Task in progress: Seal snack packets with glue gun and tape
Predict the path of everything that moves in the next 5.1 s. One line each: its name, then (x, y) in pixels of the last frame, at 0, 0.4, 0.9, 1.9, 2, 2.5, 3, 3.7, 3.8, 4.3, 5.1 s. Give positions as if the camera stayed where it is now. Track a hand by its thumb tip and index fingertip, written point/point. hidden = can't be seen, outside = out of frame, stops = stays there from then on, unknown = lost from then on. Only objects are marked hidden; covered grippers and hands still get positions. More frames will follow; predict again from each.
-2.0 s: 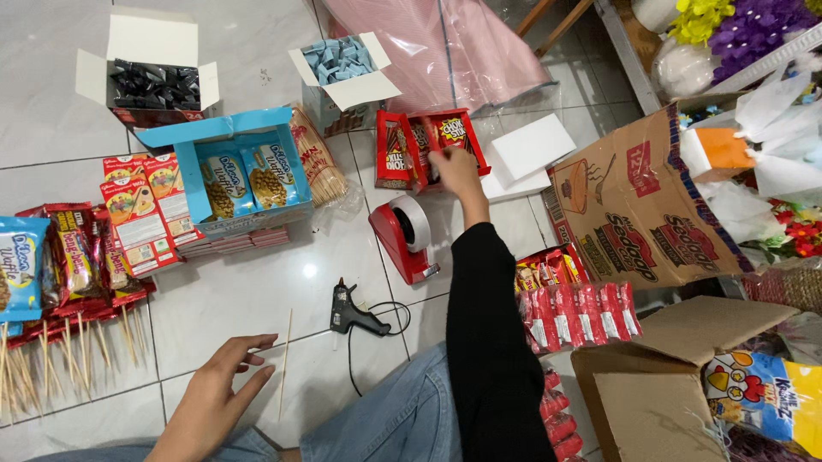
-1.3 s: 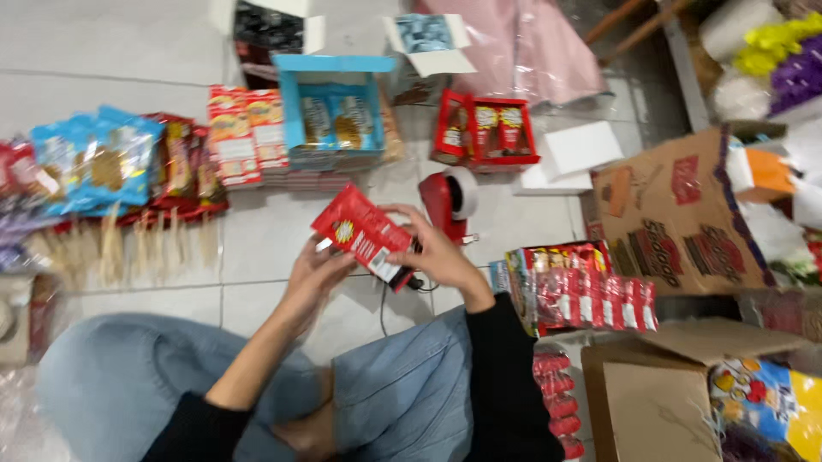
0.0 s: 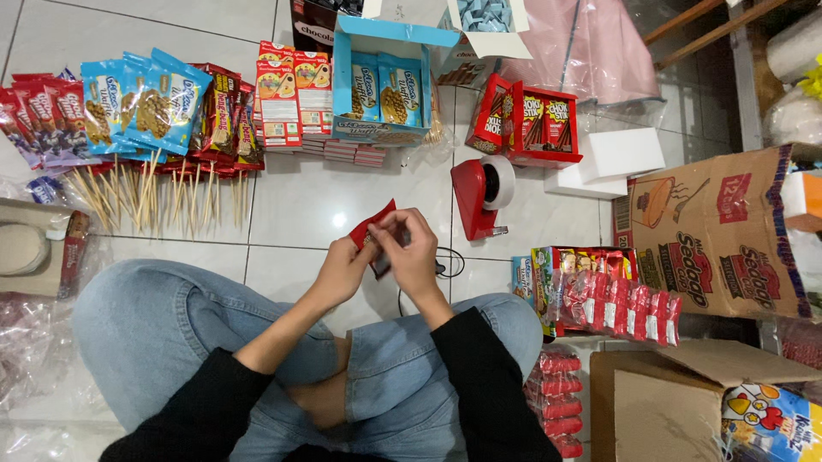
red Choki Stix snack packet: (378, 234) (350, 214) (322, 203) (324, 167) (325, 172) (327, 178) (314, 170) (322, 178) (327, 181) (328, 181) (351, 194)
wooden skewer: (348, 274) (348, 274) (348, 274) (348, 274) (348, 270) (346, 251) (344, 225) (336, 246) (342, 263) stops
black hot glue gun: (416, 248) (416, 248) (416, 248) (416, 248) (416, 248) (416, 248) (416, 248) (409, 244) (411, 241) (435, 187) (405, 212)
left hand: (375, 244)/(381, 253) (348, 209)/(356, 211) (298, 192)/(301, 185) (326, 193)/(286, 144) (332, 211)/(311, 151) (325, 221)/(317, 151) (326, 223)/(310, 146) (340, 218)/(316, 146) (343, 222)/(318, 146) (343, 225)/(319, 151) (351, 236)/(348, 172)
right hand: (369, 227)/(381, 223) (356, 243)/(350, 205) (368, 235)/(373, 230) (343, 280)/(356, 288) (345, 280)/(351, 291) (352, 275)/(362, 272) (352, 251)/(355, 246) (434, 269)/(435, 237) (429, 268)/(433, 244) (434, 222)/(441, 186) (401, 246)/(403, 251)

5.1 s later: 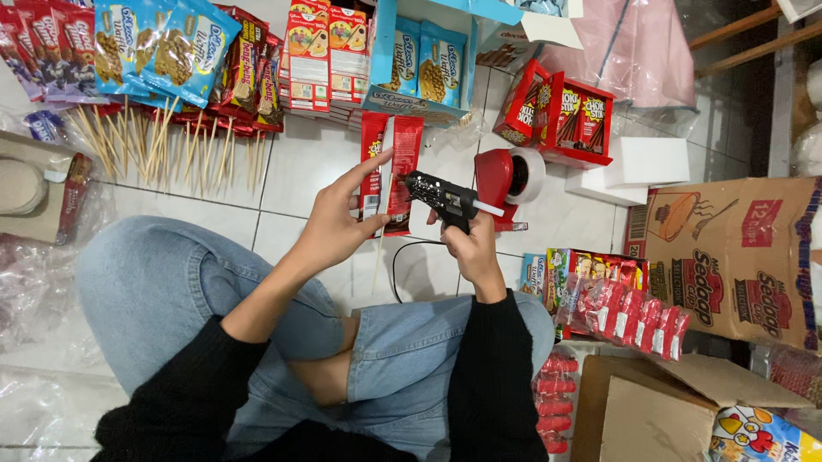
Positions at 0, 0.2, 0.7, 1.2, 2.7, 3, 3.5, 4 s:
red Choki Stix snack packet: (389, 173) (388, 173) (382, 171) (372, 162) (348, 145) stops
wooden skewer: (379, 249) (377, 249) (382, 244) (382, 241) (383, 227) (380, 222) stops
black hot glue gun: (441, 199) (438, 200) (437, 203) (428, 210) (429, 195) (406, 218) (413, 223) (413, 223)
left hand: (383, 218)/(390, 149) (384, 218)/(391, 148) (386, 216)/(385, 140) (383, 210)/(374, 136) (372, 187)/(334, 114) (369, 185)/(329, 110) (373, 190)/(334, 111) (361, 171)/(330, 107)
right hand: (433, 235)/(435, 240) (430, 234)/(437, 243) (431, 236)/(439, 246) (430, 243)/(438, 248) (422, 223)/(436, 203) (400, 223)/(422, 217) (384, 234)/(383, 225) (384, 236)/(381, 230)

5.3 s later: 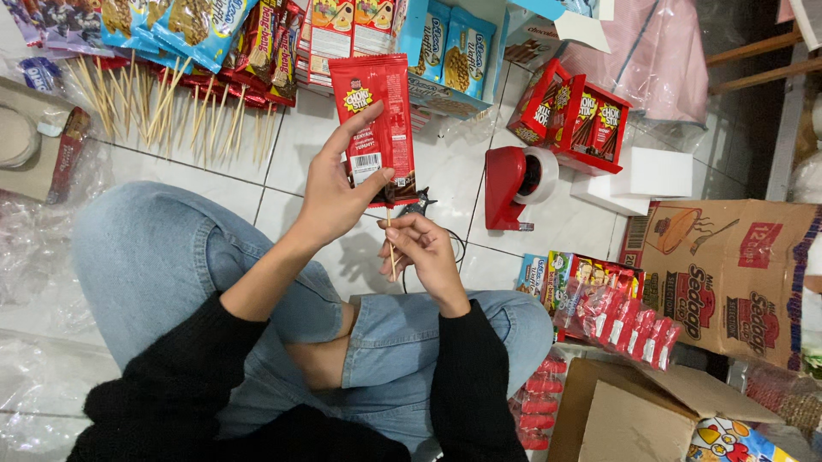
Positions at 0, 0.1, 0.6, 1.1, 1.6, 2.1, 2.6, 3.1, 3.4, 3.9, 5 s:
red Choki Stix snack packet: (374, 130) (374, 131) (391, 143) (408, 162) (408, 170) (410, 176) (414, 192) (439, 221) (439, 221) (440, 222) (426, 210)
wooden skewer: (389, 223) (390, 226) (390, 234) (397, 246) (404, 250) (405, 252) (418, 267) (426, 281) (426, 282) hidden (434, 287)
strip of clear tape: hidden hidden hidden hidden (530, 220) (518, 238) (526, 236) (444, 238) (441, 238) hidden hidden
left hand: (392, 171)/(378, 104) (390, 170)/(380, 107) (399, 184)/(402, 134) (413, 199)/(418, 156) (417, 205)/(418, 160) (419, 207)/(422, 160) (425, 227)/(427, 171) (442, 255)/(458, 205) (439, 252)/(458, 206) (436, 250)/(456, 215) (438, 244)/(432, 177)
right hand: (389, 232)/(383, 227) (402, 226)/(389, 214) (534, 212)/(543, 214) (532, 215)/(529, 217) (538, 226)/(532, 231) (523, 238)/(521, 242) (528, 235)/(529, 230) (442, 234)/(448, 228) (440, 231)/(446, 229) (438, 232)/(475, 222) (459, 254)/(482, 224)

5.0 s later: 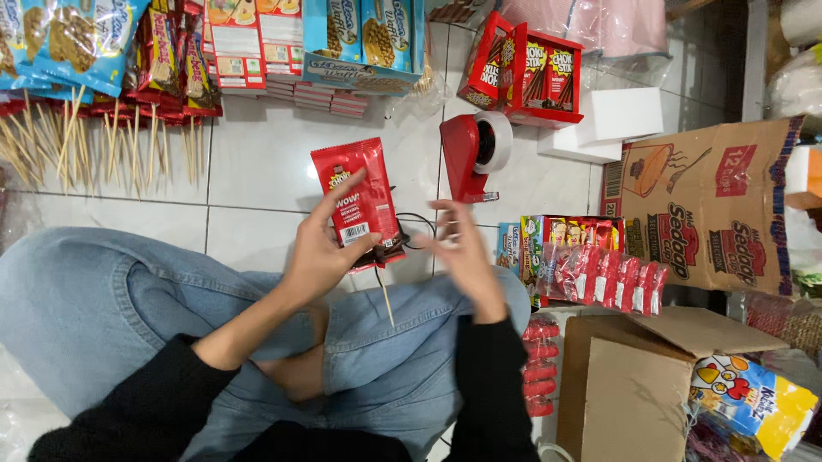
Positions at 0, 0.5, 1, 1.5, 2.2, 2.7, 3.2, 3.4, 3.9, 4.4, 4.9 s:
red Choki Stix snack packet: (358, 203) (363, 194) (356, 186) (360, 191) (374, 209) (378, 214) (380, 220) (381, 226) (361, 211) (372, 214) (380, 217)
strip of clear tape: hidden hidden (491, 194) (481, 208) (411, 247) (398, 243) hidden hidden hidden hidden hidden
left hand: (379, 237)/(359, 167) (390, 250)/(364, 156) (387, 243)/(360, 162) (387, 249)/(362, 168) (392, 268)/(380, 188) (388, 271)/(387, 197) (389, 271)/(391, 210) (387, 273)/(389, 215) (385, 268)/(364, 200) (396, 258)/(376, 198) (398, 274)/(384, 205)
right hand: (412, 241)/(433, 205) (498, 179)/(492, 184) (498, 191)/(493, 198) (483, 208)/(484, 214) (417, 247)/(416, 237) (395, 248)/(402, 227) (393, 244)/(412, 237) (393, 244)/(417, 241) (390, 246)/(420, 239) (389, 258)/(405, 227) (381, 250)/(393, 234)

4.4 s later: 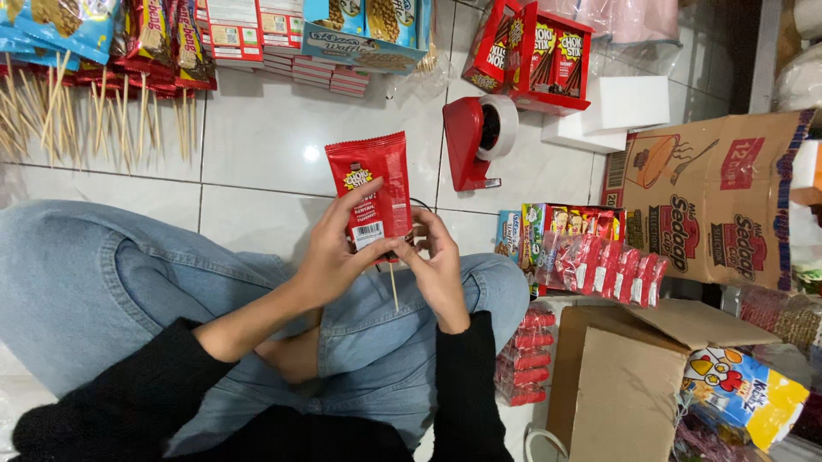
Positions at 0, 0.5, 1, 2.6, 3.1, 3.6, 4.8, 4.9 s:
red Choki Stix snack packet: (371, 196) (380, 199) (401, 215) outside outside hidden hidden hidden
wooden skewer: (392, 272) (386, 275) (388, 292) outside hidden hidden hidden hidden
red Choki Stix snack packet: hidden hidden hidden hidden hidden (583, 52) (584, 64) (565, 67)
left hand: (395, 242)/(376, 179) (397, 258)/(383, 187) (405, 274)/(410, 204) outside outside outside (353, 220)/(360, 211) (355, 221)/(363, 207)
right hand: (387, 242)/(404, 210) (380, 233)/(392, 217) (415, 219)/(416, 243) (427, 213)/(416, 208) (419, 219)/(408, 214) (550, 93)/(553, 86) (616, 65)/(611, 50) (592, 83)/(588, 61)

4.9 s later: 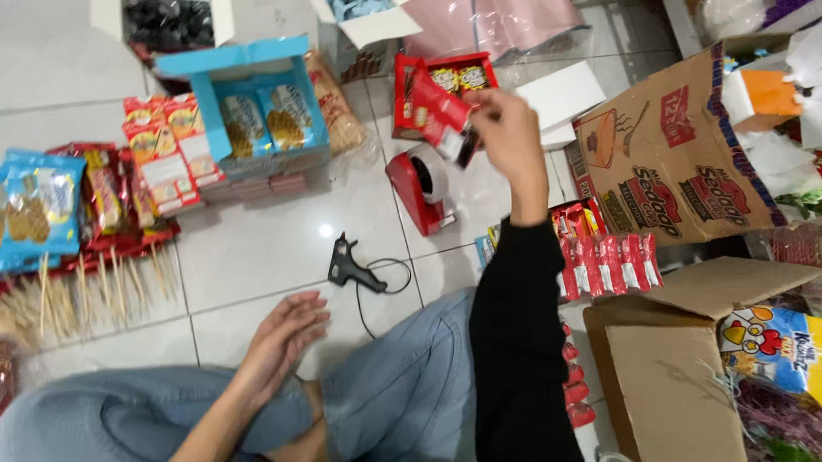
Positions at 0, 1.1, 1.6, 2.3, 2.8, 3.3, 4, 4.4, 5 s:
red Choki Stix snack packet: (442, 117) (268, 281) (266, 293) (271, 294) (282, 294) (257, 276) (274, 296) (266, 299) (228, 285)
wooden skewer: hidden hidden (355, 124) (344, 304) (323, 316) (298, 312) (258, 306) (241, 259) (320, 254)
left hand: (308, 314)/(316, 297) (272, 286)/(259, 268) (287, 300)/(255, 274) (269, 286)/(269, 267) (276, 295)/(276, 273) (254, 278)/(262, 264) (282, 293)/(291, 284) (267, 284)/(260, 268) (206, 279)/(191, 275)
right hand: (472, 120)/(461, 104) (363, 155)/(368, 152) (373, 158)/(368, 153) (366, 322)/(361, 323) (325, 320)/(309, 305) (272, 297)/(290, 287) (282, 315)/(249, 275) (272, 317)/(260, 284) (278, 307)/(296, 307)

